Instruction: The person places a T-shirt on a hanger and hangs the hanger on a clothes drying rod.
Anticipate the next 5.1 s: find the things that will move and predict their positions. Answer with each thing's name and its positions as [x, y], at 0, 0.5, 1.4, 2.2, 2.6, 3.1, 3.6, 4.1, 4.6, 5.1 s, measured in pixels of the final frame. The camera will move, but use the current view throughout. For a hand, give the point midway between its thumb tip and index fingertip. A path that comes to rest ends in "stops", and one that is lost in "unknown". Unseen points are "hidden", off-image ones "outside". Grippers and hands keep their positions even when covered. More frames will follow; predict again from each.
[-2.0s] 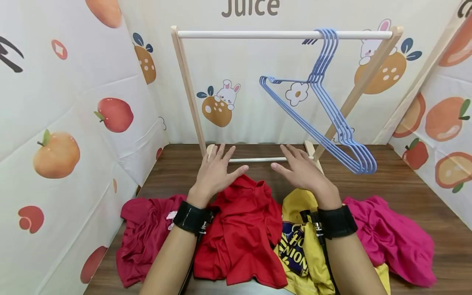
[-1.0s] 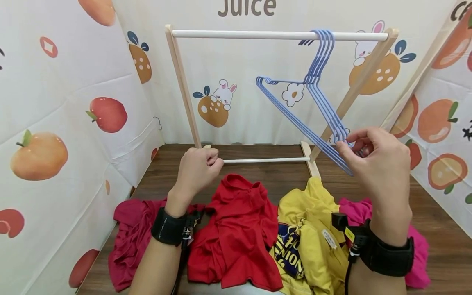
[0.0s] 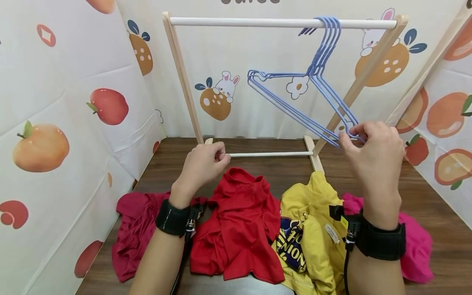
blue wire hanger: [307, 97] [305, 95] [293, 87] [287, 124] [282, 131] [270, 134] [261, 136] [250, 141] [246, 145] [246, 144]
left hand: [223, 161] [233, 173] [227, 152] [202, 138] [200, 138] [208, 140] [215, 141] [222, 140] [227, 141] [229, 139]
right hand: [351, 134] [354, 128] [354, 131] [370, 149] [366, 155] [354, 155] [345, 157] [330, 157] [323, 163] [323, 162]

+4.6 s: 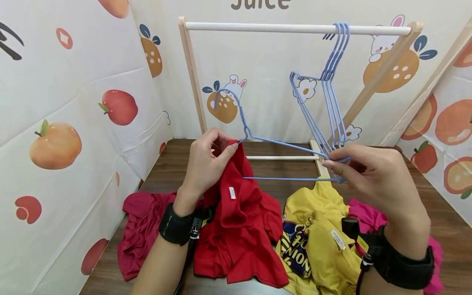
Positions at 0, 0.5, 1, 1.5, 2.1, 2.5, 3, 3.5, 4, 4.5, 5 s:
red T-shirt: [240, 220] [239, 220] [239, 220] [238, 220] [236, 217] [235, 217] [229, 217] [233, 213] [244, 205] [257, 201] [261, 201]
blue wire hanger: [252, 146] [252, 146] [253, 145] [250, 148] [235, 132] [233, 128] [232, 128] [224, 129] [217, 127] [213, 124] [219, 128]
left hand: [234, 142] [236, 140] [240, 143] [237, 145] [220, 132] [218, 130] [216, 129] [209, 127] [204, 126] [205, 126] [211, 131]
right hand: [330, 166] [330, 165] [334, 165] [331, 170] [339, 155] [273, 206] [242, 234] [267, 225] [306, 193] [332, 187] [342, 179]

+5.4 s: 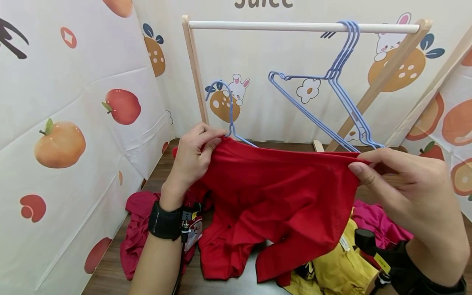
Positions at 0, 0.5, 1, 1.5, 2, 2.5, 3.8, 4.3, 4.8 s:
red T-shirt: [269, 203] [269, 206] [265, 208] [262, 212] [265, 214] [275, 215] [301, 214] [303, 202] [309, 181]
blue wire hanger: [233, 135] [238, 138] [244, 143] [243, 140] [245, 139] [255, 134] [260, 109] [265, 101] [315, 58]
left hand: [224, 136] [228, 139] [234, 145] [231, 140] [234, 139] [228, 137] [209, 129] [210, 124] [204, 121]
right hand: [354, 170] [338, 170] [329, 159] [308, 176] [310, 178] [328, 175] unknown

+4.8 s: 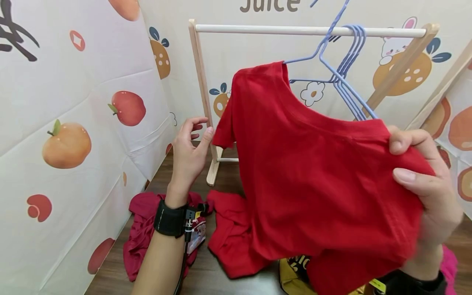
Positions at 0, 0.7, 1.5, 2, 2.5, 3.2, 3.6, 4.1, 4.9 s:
red T-shirt: [313, 184] [261, 176] [254, 193] [247, 193] [234, 173] [227, 169] stops
blue wire hanger: [321, 61] [262, 83] [250, 91] [245, 92] [233, 88] [223, 86] [232, 86] stops
left hand: [209, 123] [213, 126] [237, 137] [231, 159] [196, 143] [181, 143] [182, 140] [170, 151] [157, 208]
right hand: [402, 161] [289, 151] [261, 162] [243, 178] [292, 151] [339, 148] [339, 151] [348, 149] [361, 145]

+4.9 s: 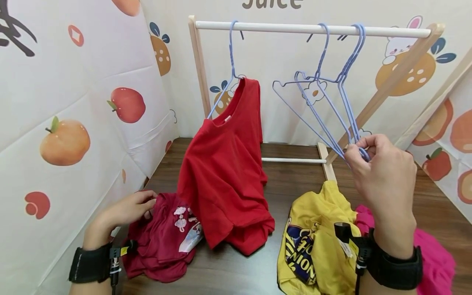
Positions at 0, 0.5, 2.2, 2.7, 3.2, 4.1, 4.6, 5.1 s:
blue wire hanger: [319, 98] [317, 100] hidden hidden [241, 101] [228, 131] [219, 152] [201, 147]
maroon printed T-shirt: [166, 234] [166, 240] [158, 209] [159, 190] [166, 187] [167, 191] stops
left hand: [156, 207] [147, 237] [122, 141] [137, 127] [153, 129] [138, 128] [137, 127] [137, 124]

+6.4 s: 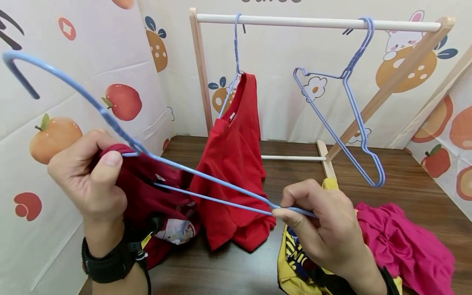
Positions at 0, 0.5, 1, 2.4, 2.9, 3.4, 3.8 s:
blue wire hanger: [155, 168] hidden hidden hidden hidden hidden [117, 143]
maroon printed T-shirt: [156, 205] hidden hidden [142, 219] [160, 219] [173, 210] [182, 210]
right hand: [285, 213] [298, 227] [235, 233] [226, 238] [243, 262] [275, 230] [301, 216]

